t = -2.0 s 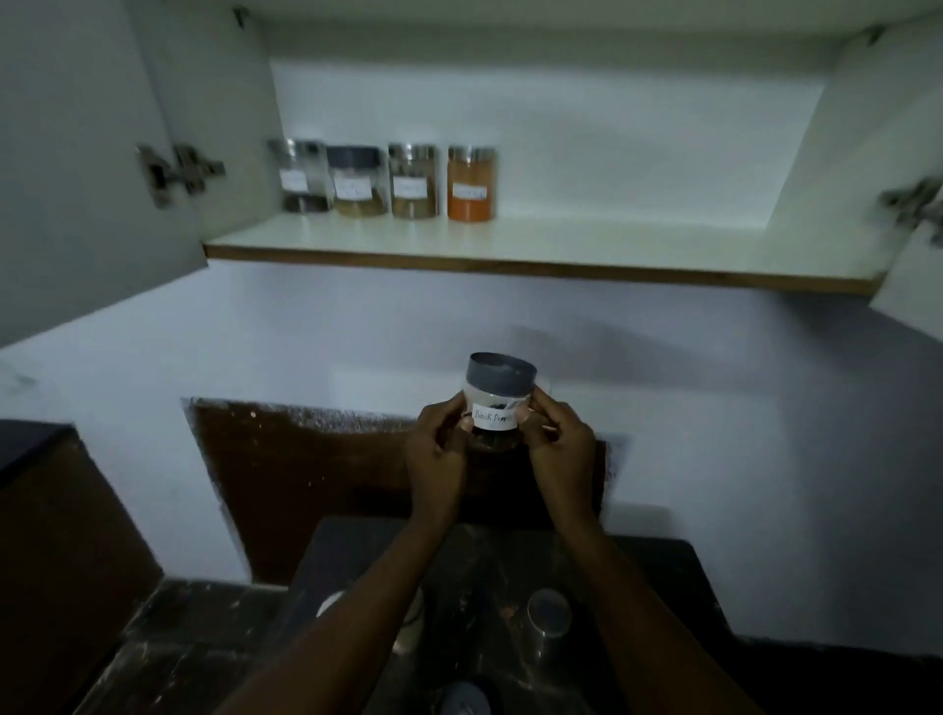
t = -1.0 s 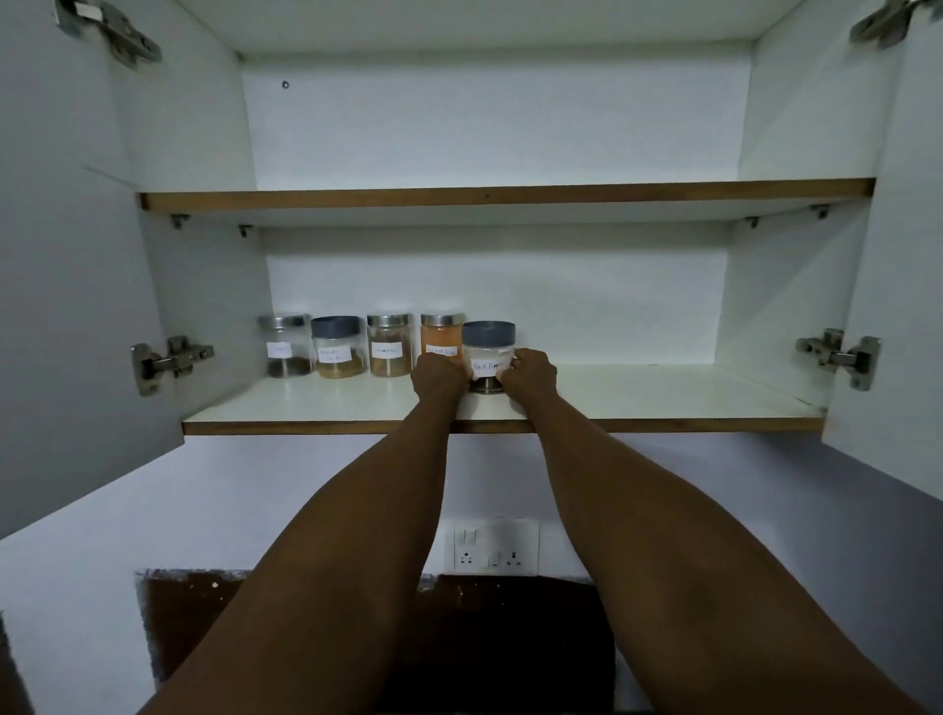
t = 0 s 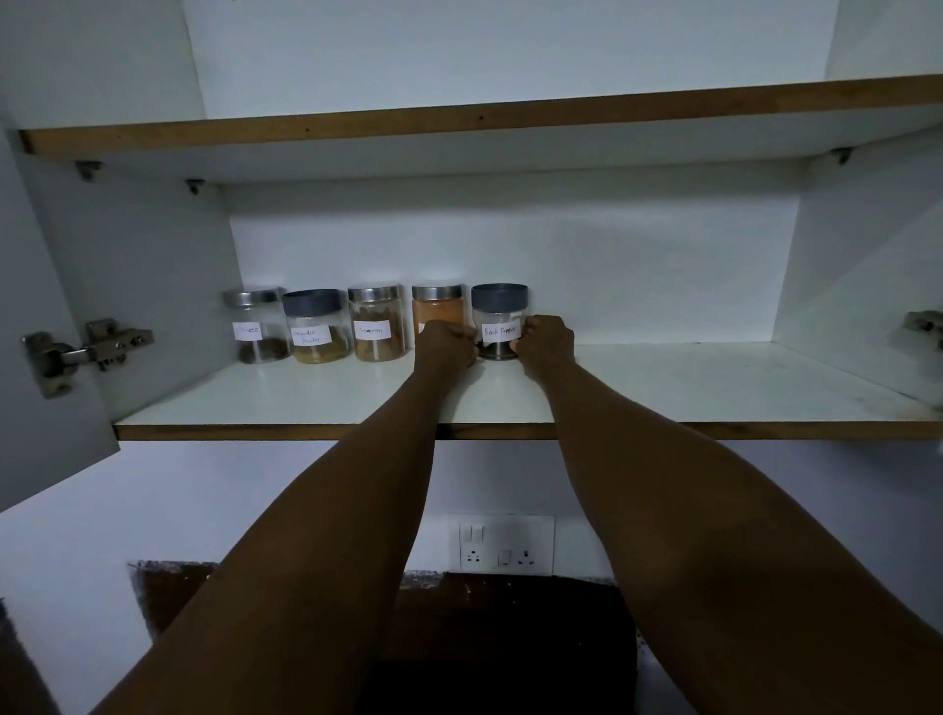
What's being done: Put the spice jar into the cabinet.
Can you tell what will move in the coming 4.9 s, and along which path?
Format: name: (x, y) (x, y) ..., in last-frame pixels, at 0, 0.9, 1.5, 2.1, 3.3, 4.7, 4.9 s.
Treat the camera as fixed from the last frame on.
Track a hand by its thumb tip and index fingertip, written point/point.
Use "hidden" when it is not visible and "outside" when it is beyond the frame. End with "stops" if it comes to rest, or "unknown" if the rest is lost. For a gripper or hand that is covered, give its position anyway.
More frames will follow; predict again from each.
steel-lidded jar of brown spice: outside outside outside outside outside (541, 354) (573, 341)
left hand: (469, 349)/(474, 341) (471, 344)/(455, 342) (410, 548)/(421, 512) outside outside (507, 355)/(499, 344) (543, 343)/(532, 341)
right hand: (526, 346)/(524, 345) (505, 355)/(552, 336) (444, 548)/(442, 490) outside outside (543, 369)/(566, 332) (573, 359)/(595, 336)

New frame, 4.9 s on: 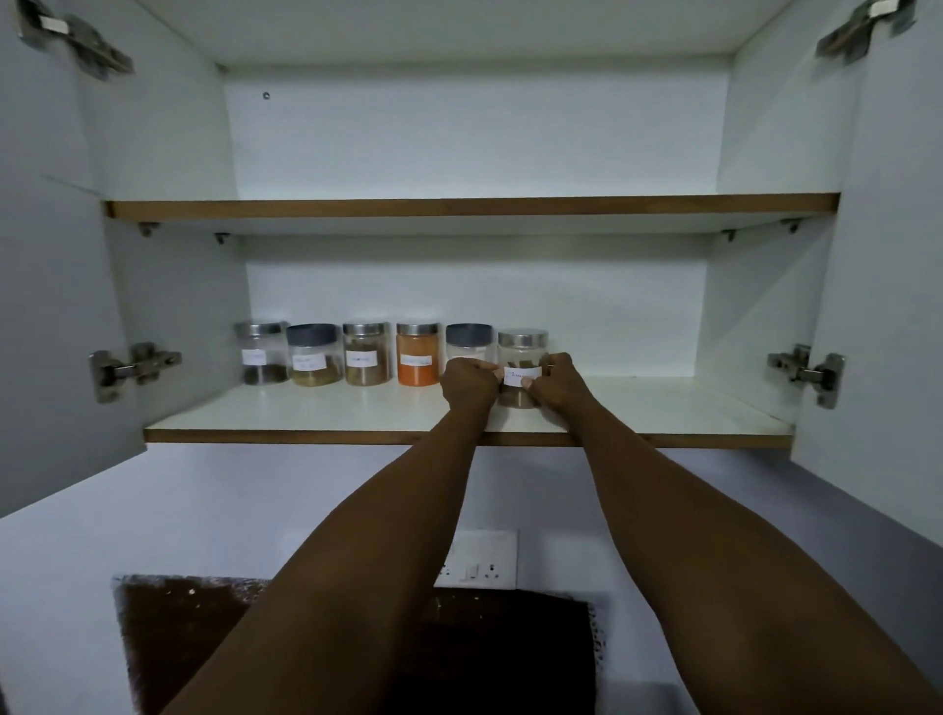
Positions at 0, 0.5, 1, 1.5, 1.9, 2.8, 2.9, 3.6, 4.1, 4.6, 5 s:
steel-lidded jar of brown spice: (520, 369) (529, 354) stops
grey-lidded jar of yellow-brown masala: outside outside outside outside outside outside outside outside outside outside (382, 706)
left hand: (500, 371)/(493, 369) (502, 367)/(495, 367) (511, 367)/(510, 364) (510, 367)/(511, 365) (508, 369)/(509, 369) (530, 497)/(533, 461) (523, 560)/(525, 521) outside outside outside outside/(349, 712)
right hand: (523, 384)/(543, 367) (533, 369)/(548, 358) (528, 367)/(540, 357) (530, 366)/(540, 357) (541, 371)/(545, 365) (557, 475)/(560, 425) (547, 551)/(544, 496) outside outside outside (398, 709)/(406, 682)

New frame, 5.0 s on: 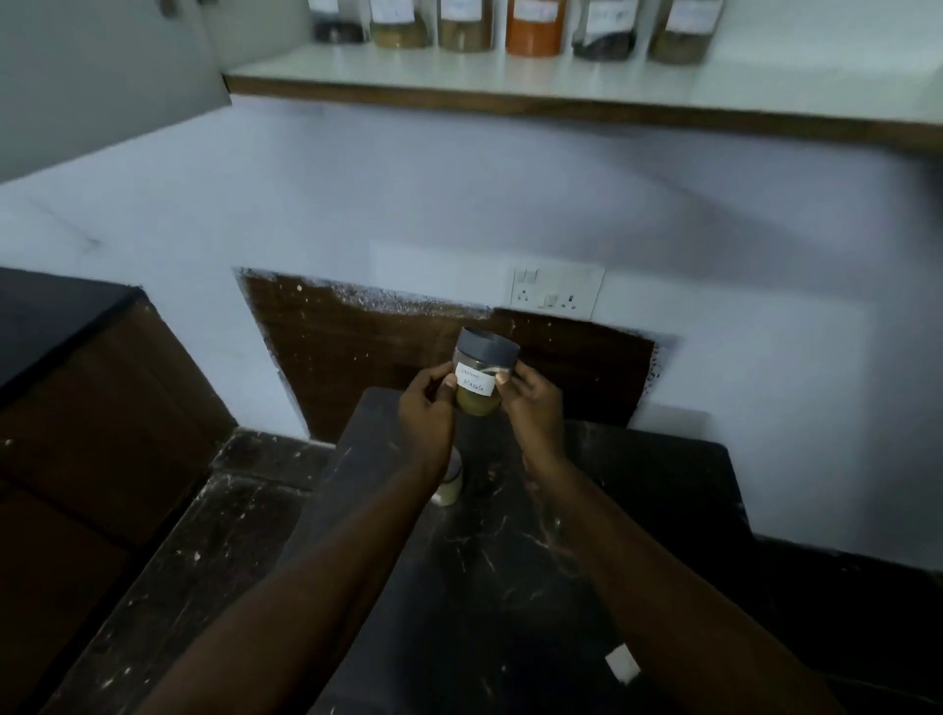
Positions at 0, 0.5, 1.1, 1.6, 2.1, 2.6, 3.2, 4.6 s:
grey-lidded jar of yellow-brown masala: (480, 372) (534, 106) outside outside outside outside outside hidden
left hand: (447, 383)/(454, 370) (480, 173)/(475, 136) (677, 26)/(663, 20) (759, 31)/(744, 37) (746, 46)/(749, 43) (750, 39)/(754, 41) (743, 34)/(745, 47) (422, 441)/(421, 439)
right hand: (497, 374)/(502, 358) (573, 132)/(563, 111) (749, 26)/(739, 22) (814, 33)/(824, 23) (800, 34)/(812, 23) (805, 29)/(810, 24) (810, 27)/(807, 31) (431, 470)/(448, 433)

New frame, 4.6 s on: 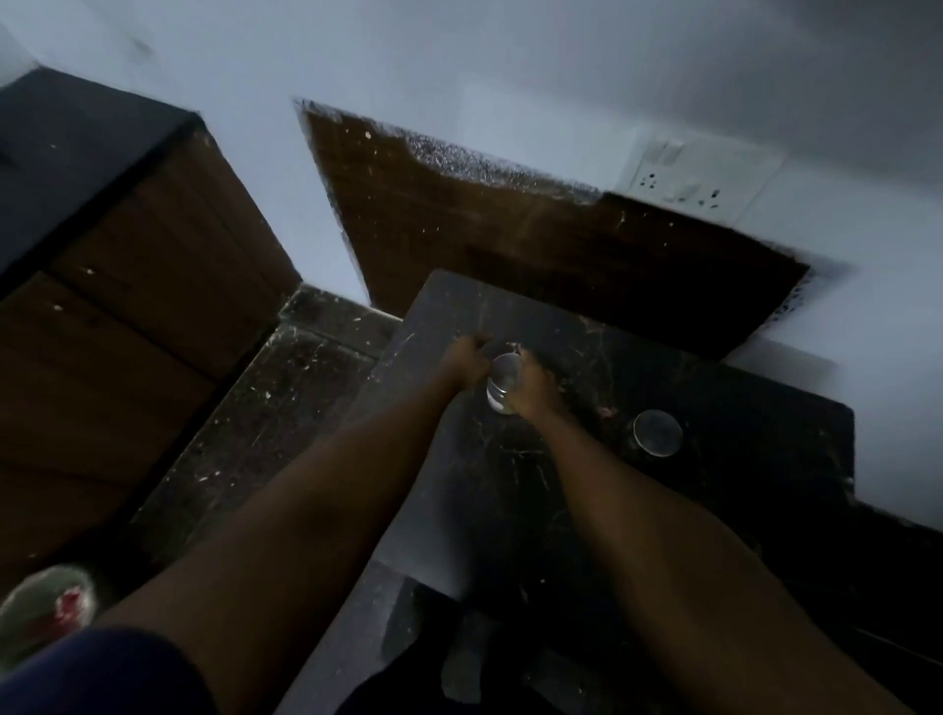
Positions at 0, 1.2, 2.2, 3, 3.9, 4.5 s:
steel-lidded jar of green spice: (505, 382) (528, 279) outside outside outside outside
left hand: (495, 356)/(492, 350) (506, 299)/(500, 268) outside outside outside outside
right hand: (500, 389)/(524, 349) (555, 268)/(552, 257) outside outside outside outside

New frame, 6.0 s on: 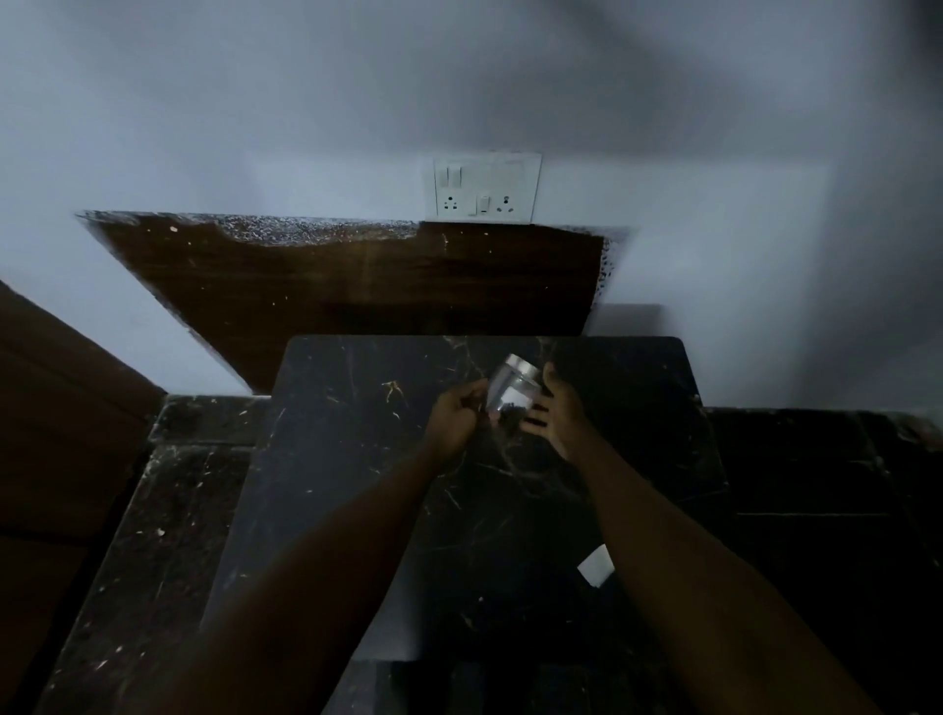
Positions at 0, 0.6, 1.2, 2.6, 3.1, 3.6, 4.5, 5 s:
steel-lidded jar of black pepper: (513, 391) (488, 353) (536, 136) outside outside outside outside outside
left hand: (488, 408)/(496, 386) (466, 362)/(474, 346) (488, 175)/(472, 137) outside outside outside outside outside
right hand: (541, 368)/(527, 378) (512, 356)/(517, 336) (575, 184)/(595, 118) outside outside outside outside outside

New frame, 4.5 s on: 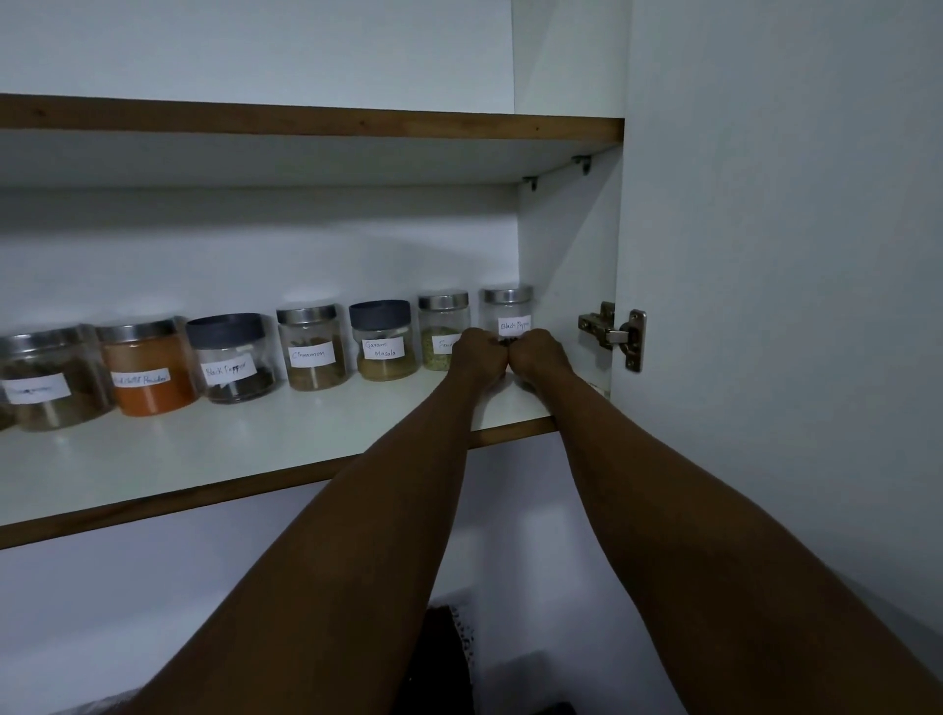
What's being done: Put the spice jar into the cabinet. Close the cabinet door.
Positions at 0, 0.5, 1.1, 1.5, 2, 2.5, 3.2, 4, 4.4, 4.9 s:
wood-fronted cabinet door with white inside: (784, 288) (784, 288) (784, 288) (784, 288) (784, 288) (784, 288) (784, 288) (784, 288) outside outside
left hand: (496, 358)/(496, 367) (477, 388)/(481, 400) (163, 281)/(49, 114) unknown
right hand: (511, 351)/(511, 355) (525, 403)/(522, 415) (222, 249)/(314, 106) unknown

